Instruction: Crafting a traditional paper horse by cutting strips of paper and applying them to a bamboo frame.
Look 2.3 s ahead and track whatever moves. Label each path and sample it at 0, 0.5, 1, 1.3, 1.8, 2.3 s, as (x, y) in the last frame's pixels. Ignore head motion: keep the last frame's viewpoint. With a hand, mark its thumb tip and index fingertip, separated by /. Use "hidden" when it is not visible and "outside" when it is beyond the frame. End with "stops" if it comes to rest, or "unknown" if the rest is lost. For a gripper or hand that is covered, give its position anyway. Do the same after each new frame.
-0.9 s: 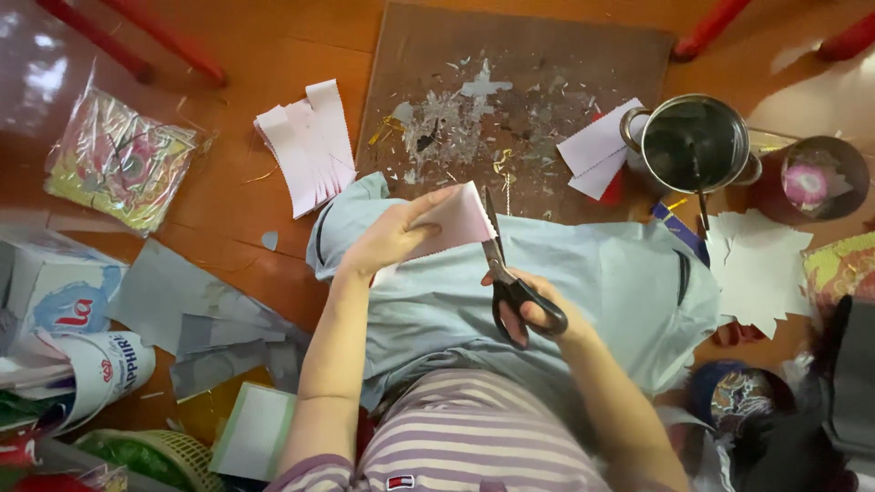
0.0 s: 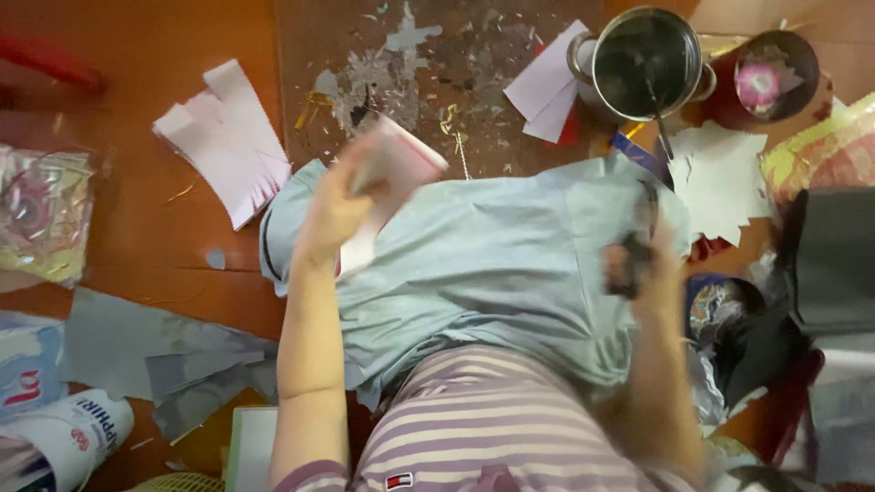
black-handled scissors: (634, 249) (655, 341) hidden hidden hidden hidden
folded white and red paper strip: (390, 178) (439, 144) (454, 125) (464, 149) (479, 161) (486, 147)
left hand: (383, 200)/(394, 149) (438, 139)/(437, 113) (441, 121)/(421, 89) (436, 155)/(445, 145) (457, 155)/(446, 169) (468, 147)/(455, 156)
right hand: (629, 240)/(634, 234) (652, 335)/(647, 350) (477, 161)/(474, 131) (502, 129)/(493, 117) outside outside

